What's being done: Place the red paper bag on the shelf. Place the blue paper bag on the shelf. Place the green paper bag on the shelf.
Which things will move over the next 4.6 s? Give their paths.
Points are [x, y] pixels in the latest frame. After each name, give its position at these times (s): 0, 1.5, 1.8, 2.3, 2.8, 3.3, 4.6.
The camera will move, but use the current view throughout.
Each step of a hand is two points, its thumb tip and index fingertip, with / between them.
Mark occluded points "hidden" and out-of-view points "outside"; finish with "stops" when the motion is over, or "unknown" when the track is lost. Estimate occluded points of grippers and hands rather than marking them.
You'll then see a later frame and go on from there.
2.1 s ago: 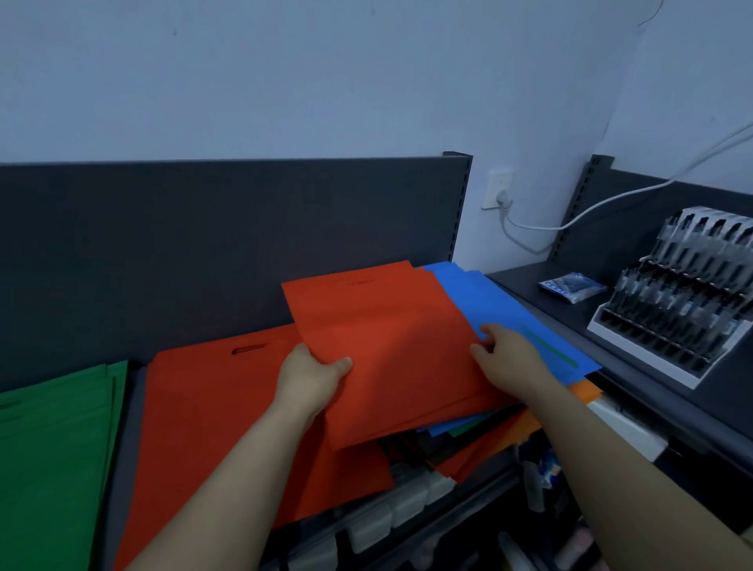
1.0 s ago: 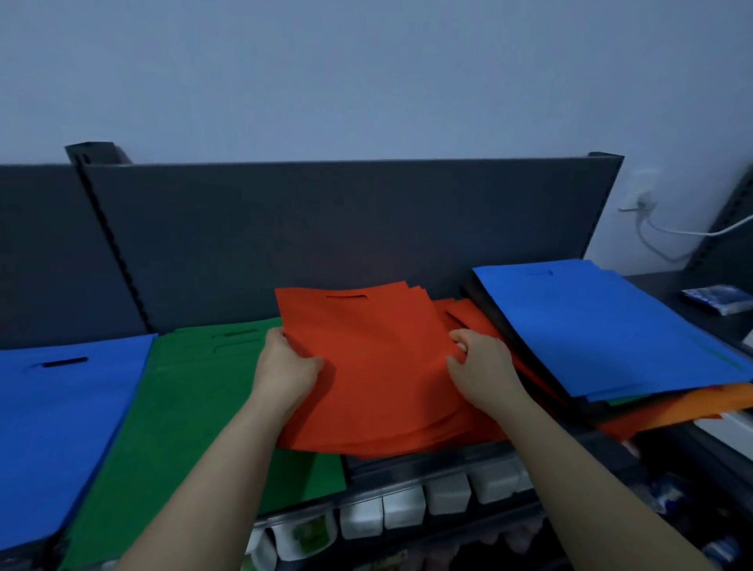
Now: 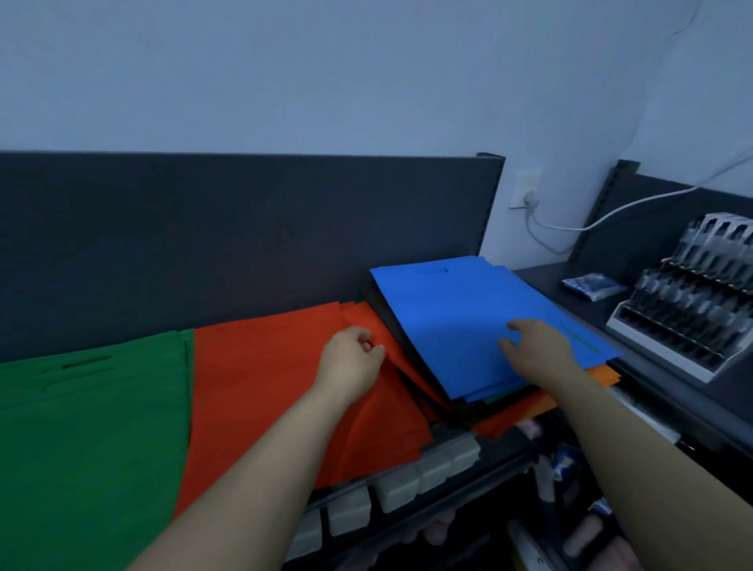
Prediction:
blue bag stack: [482, 320] [440, 335] [411, 325] [234, 357] outside outside outside
left hand: [381, 345]/[369, 336] [401, 341]/[386, 331] [368, 327]/[351, 310] [145, 388]/[123, 369] outside outside [215, 369]/[223, 341]
right hand: [499, 336]/[510, 320] [497, 329]/[508, 323] [471, 314]/[474, 302] [303, 334]/[308, 312] outside outside [360, 356]/[383, 337]

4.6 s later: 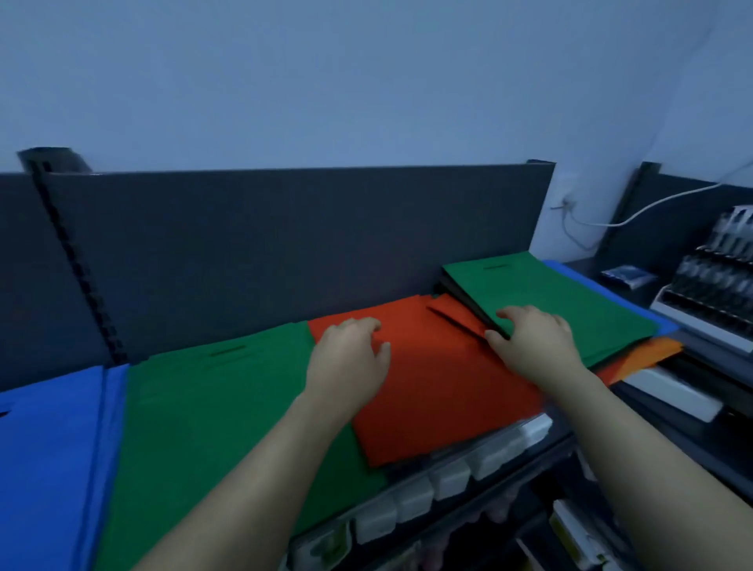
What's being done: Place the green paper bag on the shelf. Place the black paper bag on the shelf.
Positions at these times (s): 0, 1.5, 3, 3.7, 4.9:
green bag stack: [547, 300] [524, 321] [463, 318] [222, 460] [393, 371]
black bag stack: hidden [564, 283] [564, 283] [564, 283] [528, 322]
left hand: [387, 340]/[379, 320] [486, 323]/[476, 319] [396, 330]/[375, 316] [120, 488]/[98, 454] [501, 324]/[486, 332]
right hand: [489, 328]/[499, 314] [579, 310]/[591, 303] [508, 303]/[512, 295] [313, 418]/[326, 381] [589, 320]/[595, 319]

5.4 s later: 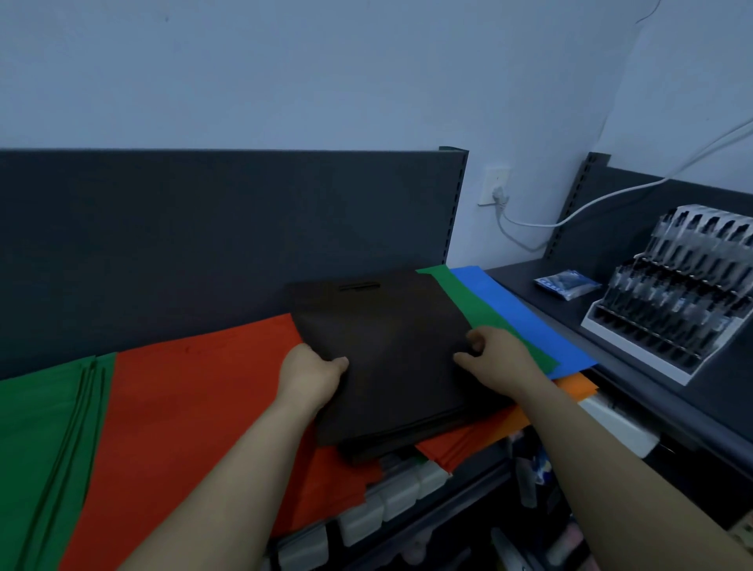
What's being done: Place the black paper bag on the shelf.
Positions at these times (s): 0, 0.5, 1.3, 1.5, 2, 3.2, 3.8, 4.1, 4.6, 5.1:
black bag stack: [394, 359] [383, 363] [360, 373] [365, 374] [358, 380] outside hidden hidden hidden hidden
left hand: [347, 357]/[330, 357] [311, 371]/[303, 362] [283, 389]/[266, 374] [307, 398]/[291, 378] [275, 413]/[276, 393] outside unknown
right hand: [456, 352]/[471, 334] [487, 359]/[480, 335] [490, 373]/[474, 342] [489, 371]/[467, 343] [447, 361]/[444, 365] outside/[40, 327] unknown

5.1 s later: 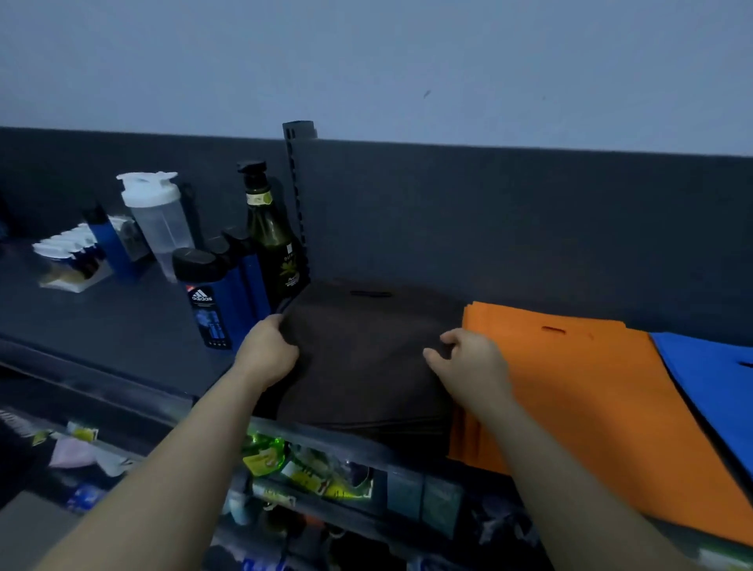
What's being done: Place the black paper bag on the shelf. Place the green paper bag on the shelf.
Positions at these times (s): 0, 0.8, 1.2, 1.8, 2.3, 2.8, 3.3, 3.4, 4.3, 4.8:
black bag stack: [365, 356] [351, 362] [351, 362] hidden hidden hidden hidden hidden hidden hidden
left hand: [292, 347]/[287, 321] [542, 337]/[533, 309] outside outside outside outside outside outside outside outside
right hand: [426, 344]/[443, 333] [656, 394]/[669, 377] outside unknown

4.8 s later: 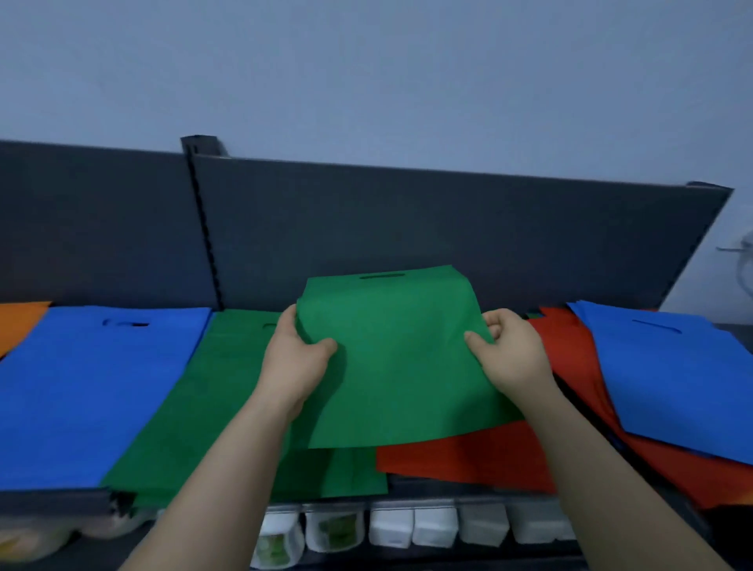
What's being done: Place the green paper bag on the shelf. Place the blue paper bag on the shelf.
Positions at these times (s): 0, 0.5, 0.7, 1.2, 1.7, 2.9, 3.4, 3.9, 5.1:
green bag stack: [394, 359] [307, 391] [307, 395] [278, 378] stops
blue bag stack: [676, 377] [676, 377] [676, 377] [676, 377] [676, 377] [635, 388] [632, 390] [634, 393] [625, 396]
left hand: [333, 339]/[316, 302] [193, 376]/[183, 350] [185, 388]/[171, 374] [317, 356]/[304, 330] [540, 349]/[530, 342] [566, 363]/[538, 353] [572, 369]/[543, 359] [574, 377]/[547, 365] [551, 367]/[526, 359]
right hand: [464, 333]/[475, 327] [344, 372]/[361, 364] [336, 391]/[355, 383] [461, 372]/[476, 349] [679, 376]/[698, 361] [737, 402]/outside [744, 402]/[732, 387] [724, 406]/[738, 414] [700, 367]/[701, 353]

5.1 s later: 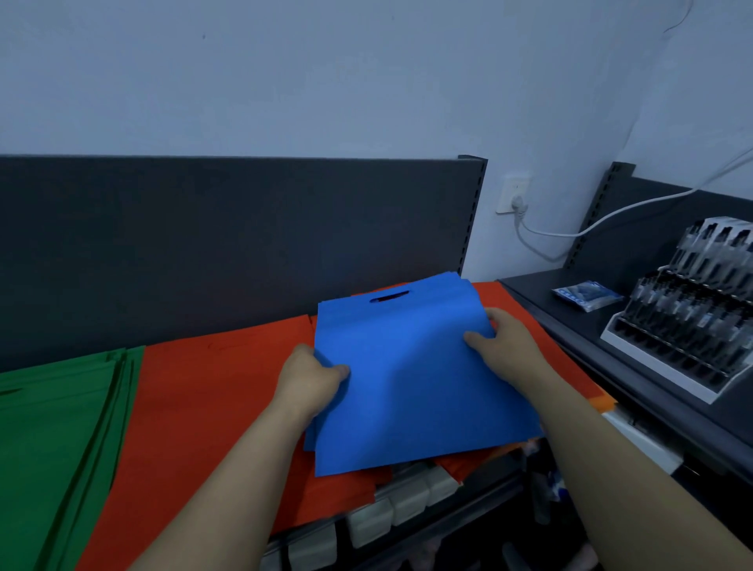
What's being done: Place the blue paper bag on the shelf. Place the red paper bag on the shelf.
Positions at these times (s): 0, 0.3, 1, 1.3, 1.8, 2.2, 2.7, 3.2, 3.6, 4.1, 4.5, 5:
blue bag stack: [412, 374] [383, 361] outside outside outside outside outside outside hidden hidden hidden hidden
red bag stack: [535, 336] [535, 336] [535, 336] [535, 336] [535, 336] [535, 336] [535, 336] [535, 336] [535, 336] [432, 351] [417, 364] [413, 358]
left hand: [345, 362]/[325, 358] [310, 337]/[290, 331] outside outside outside outside outside outside [243, 377]/[238, 361] [359, 390]/[352, 372] [361, 360]/[345, 347] [345, 365]/[338, 355]
right hand: [467, 330]/[469, 315] [446, 311]/[446, 296] [112, 347]/[115, 327] outside outside outside outside [80, 443]/[126, 397] [384, 363]/[401, 350] [478, 363]/[494, 351] [470, 373]/[468, 369] [483, 358]/[497, 349]

